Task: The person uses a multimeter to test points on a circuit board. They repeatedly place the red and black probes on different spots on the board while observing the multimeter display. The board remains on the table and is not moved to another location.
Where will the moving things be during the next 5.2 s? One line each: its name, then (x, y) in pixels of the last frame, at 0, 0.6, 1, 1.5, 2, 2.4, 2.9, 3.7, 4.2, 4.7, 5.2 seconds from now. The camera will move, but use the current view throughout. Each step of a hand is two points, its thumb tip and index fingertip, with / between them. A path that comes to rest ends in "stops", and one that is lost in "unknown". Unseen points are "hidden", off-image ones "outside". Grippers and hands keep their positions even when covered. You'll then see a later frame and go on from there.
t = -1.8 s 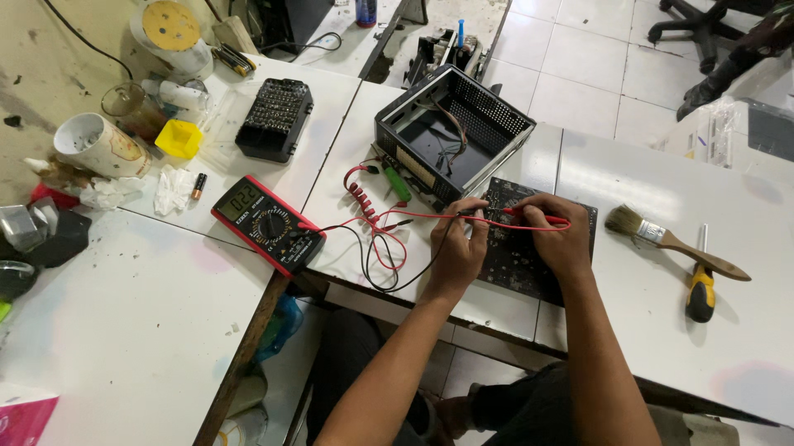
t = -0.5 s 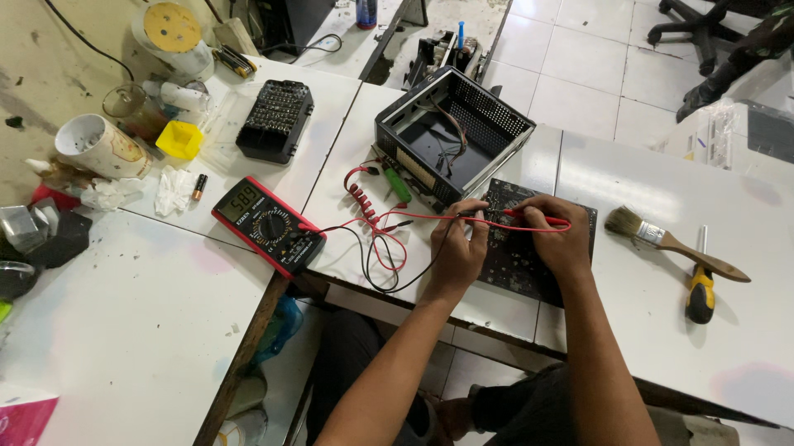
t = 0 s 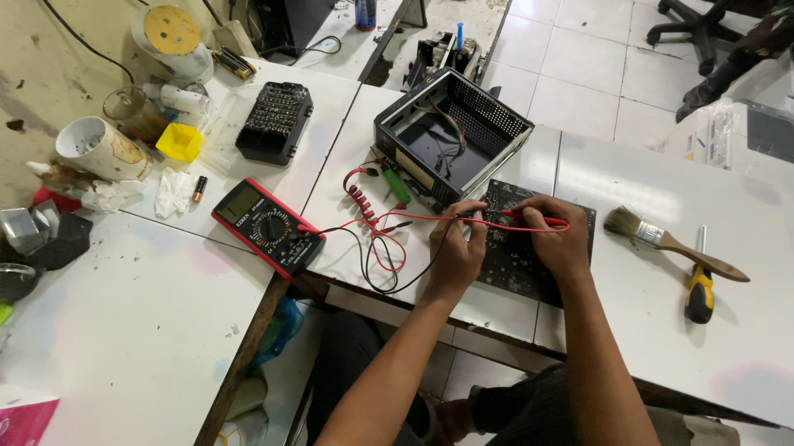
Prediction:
red multimeter probe: (532, 218) (534, 217) (549, 218) (538, 217) (538, 217) (537, 217) (538, 217) (537, 216) (537, 217) (537, 216) (554, 215)
right hand: (523, 208)/(512, 207) (523, 208)/(513, 208) (539, 207)/(526, 210) (527, 209)/(516, 209) (527, 208)/(518, 207) (527, 207)/(517, 208) (526, 207)/(518, 208) (528, 208)/(519, 209) (528, 208)/(518, 210) (528, 206)/(517, 209) (540, 209)/(543, 201)

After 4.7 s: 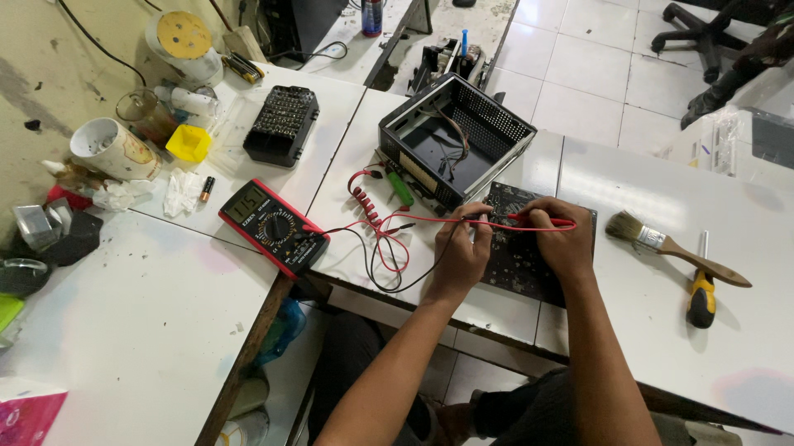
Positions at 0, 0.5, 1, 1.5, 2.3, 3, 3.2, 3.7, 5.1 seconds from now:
red multimeter probe: (540, 219) (555, 218) (536, 240) (536, 236) (534, 231) (534, 232) (534, 231) (529, 230) (527, 229)
black multimeter probe: (470, 217) (470, 227) (485, 250) (484, 248) (484, 241) stops
left hand: (481, 214)/(490, 210) (488, 221)/(491, 213) (498, 239)/(503, 230) (500, 237)/(505, 227) (501, 230)/(505, 217) (499, 231)/(504, 220) (498, 230)/(505, 220) (496, 231)/(502, 219) (494, 230)/(497, 217)
right hand: (530, 209)/(520, 212) (542, 212)/(546, 204) (522, 236)/(521, 228) (523, 234)/(522, 225) (524, 226)/(522, 218) (526, 226)/(523, 218) (524, 226)/(522, 218) (519, 225)/(517, 218) (518, 225)/(516, 218)

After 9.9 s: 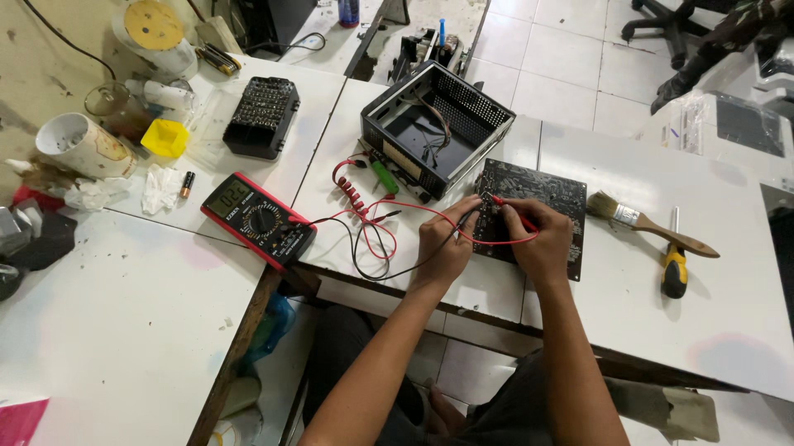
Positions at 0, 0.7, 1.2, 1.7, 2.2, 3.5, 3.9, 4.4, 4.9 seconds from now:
black multimeter probe: (464, 219) (464, 217) (462, 218) (464, 217) (460, 214) (450, 216) stops
left hand: (478, 208)/(483, 198) (478, 208)/(483, 198) (477, 208)/(483, 198) (478, 207)/(484, 197) (473, 204)/(476, 195) (463, 208)/(470, 203) stops

